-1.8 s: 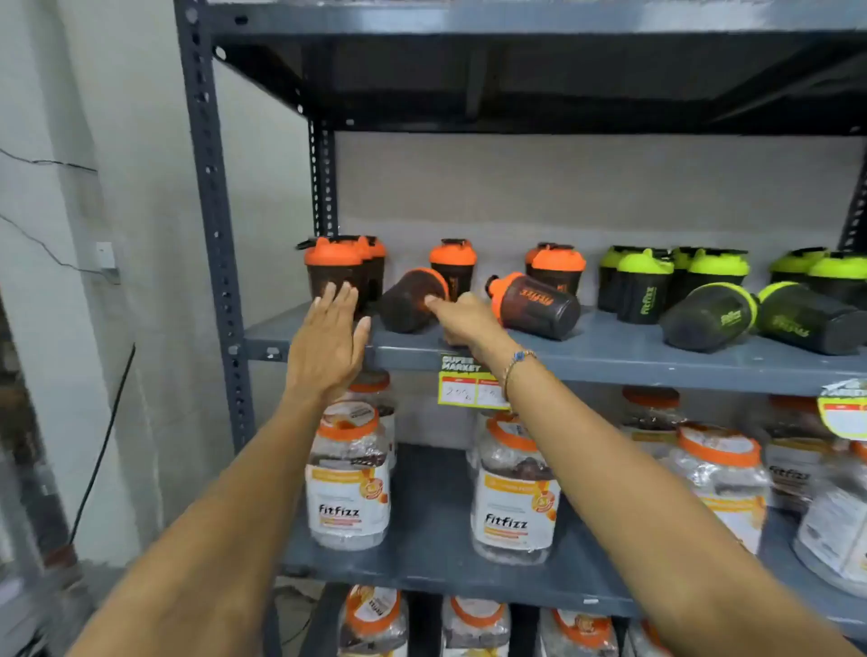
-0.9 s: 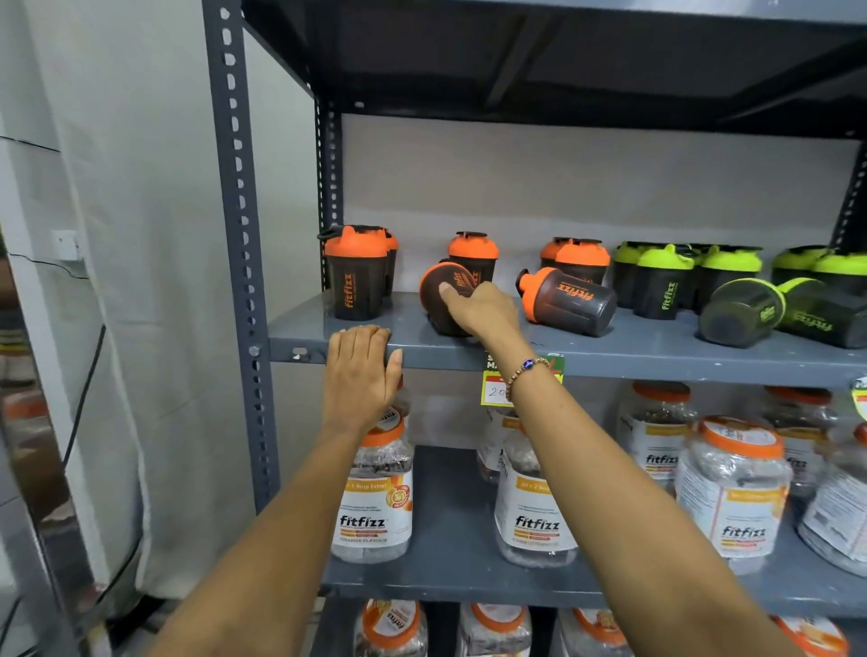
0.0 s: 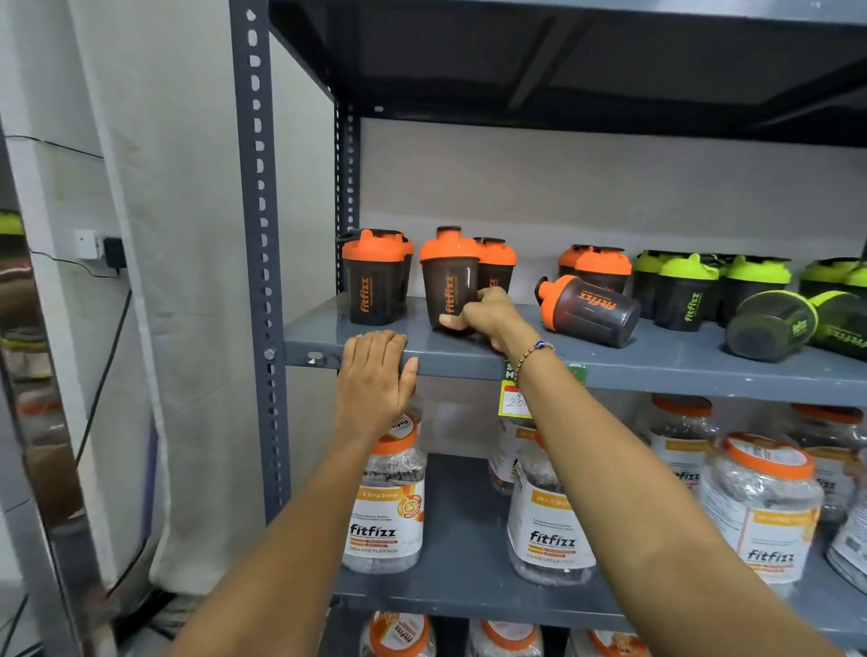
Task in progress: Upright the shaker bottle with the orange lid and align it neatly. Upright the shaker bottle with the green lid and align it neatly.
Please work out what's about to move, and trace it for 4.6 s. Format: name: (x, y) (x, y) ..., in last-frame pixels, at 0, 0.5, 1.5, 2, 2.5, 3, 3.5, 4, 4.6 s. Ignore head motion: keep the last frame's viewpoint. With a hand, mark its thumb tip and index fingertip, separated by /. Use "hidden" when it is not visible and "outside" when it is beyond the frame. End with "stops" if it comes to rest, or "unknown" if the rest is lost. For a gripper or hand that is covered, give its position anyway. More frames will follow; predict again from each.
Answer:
orange-lidded shaker bottle: (588, 310) (588, 310) (589, 312) (599, 273) (587, 293) stops
left hand: (410, 357)/(396, 343) (410, 355)/(397, 344) (534, 365)/(515, 350) (536, 365)/(516, 349) (536, 366)/(516, 351) (563, 362)/(548, 349) (700, 380)/(677, 364) (704, 385)/(673, 366) (677, 376)/(649, 364)
right hand: (436, 326)/(450, 311) (444, 330)/(462, 314) (604, 317)/(607, 317) (587, 309)/(587, 302) (577, 337)/(589, 319) (652, 319)/(643, 311) (826, 317)/(826, 340) (761, 311)/(765, 333) (773, 314)/(779, 335)

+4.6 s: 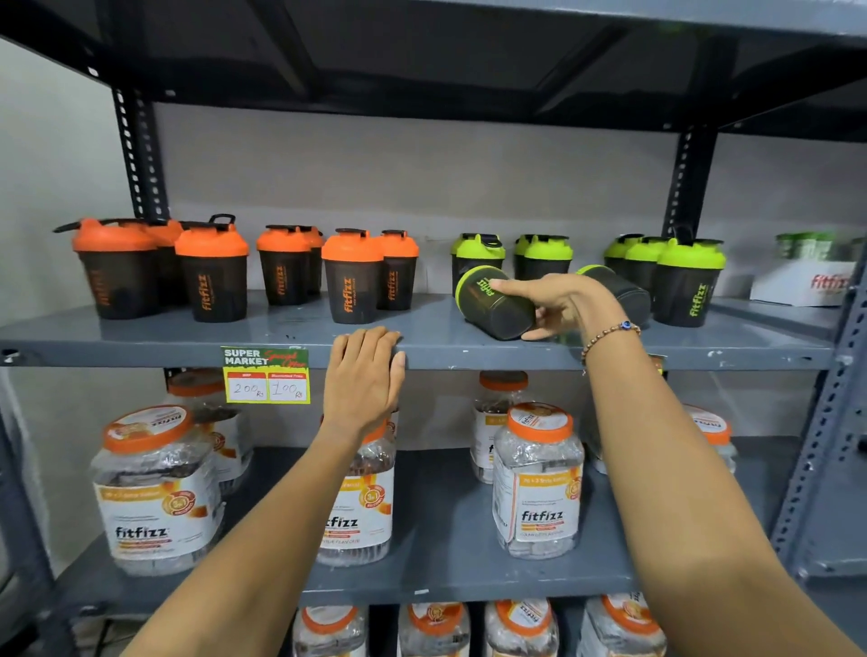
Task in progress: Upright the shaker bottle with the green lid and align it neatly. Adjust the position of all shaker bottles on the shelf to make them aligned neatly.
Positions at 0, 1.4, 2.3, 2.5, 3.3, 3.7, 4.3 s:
green-lidded shaker bottle: (493, 302) (481, 279) stops
green-lidded shaker bottle: (619, 293) (619, 293) (605, 297) (605, 264) (566, 277) stops
left hand: (398, 352)/(389, 342) (405, 342)/(401, 339) (534, 353)/(514, 342) (534, 351)/(514, 340) (537, 353)/(517, 339) (538, 322)/(531, 334) (596, 319)/(533, 296)
right hand: (486, 288)/(504, 307) (531, 294)/(530, 281) (607, 287)/(632, 291) (634, 257)/(619, 269) (569, 320)/(575, 297) (574, 311)/(591, 288) (662, 315)/(711, 294)

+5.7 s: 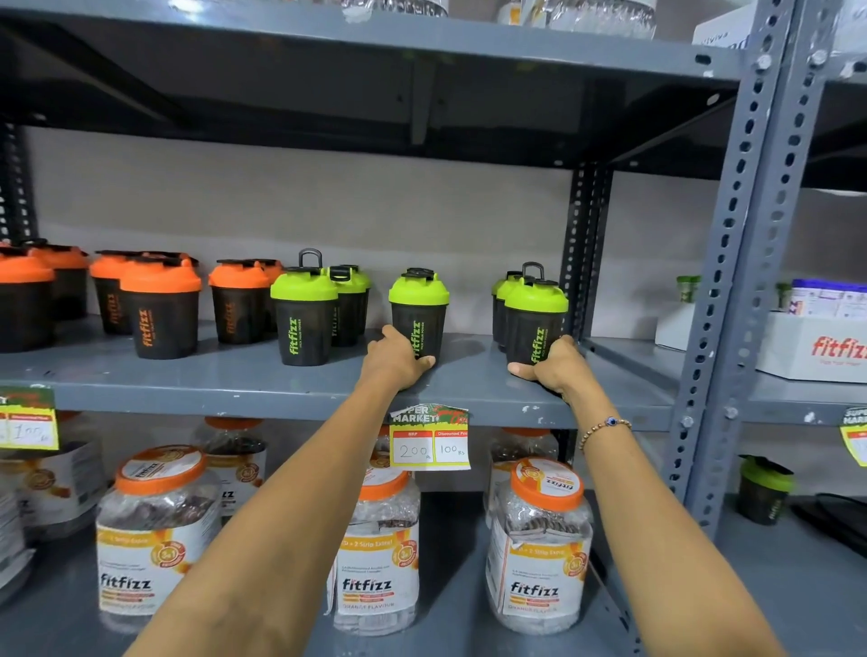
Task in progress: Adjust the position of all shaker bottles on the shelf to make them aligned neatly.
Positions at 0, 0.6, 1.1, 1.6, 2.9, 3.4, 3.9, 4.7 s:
orange-lidded shaker bottle: (22, 301) (22, 301) (22, 301) (22, 301) (22, 301) (25, 294) (57, 296) (96, 301)
orange-lidded shaker bottle: (163, 306) (163, 306) (158, 304) (203, 305) (212, 310) stops
green-lidded shaker bottle: (305, 316) (305, 316) (308, 312) (320, 314) (329, 316) stops
left hand: (434, 357)/(389, 338) (172, 315)/(120, 291) (188, 342)/(130, 314) (227, 347)/(174, 321) (71, 321)/(76, 332) outside outside outside
right hand: (509, 367)/(554, 349) (296, 352)/(339, 341) (269, 353)/(322, 344) (294, 352)/(324, 351) (140, 341)/(167, 329) outside/(25, 327) outside/(53, 314) (3, 344)/(86, 325)

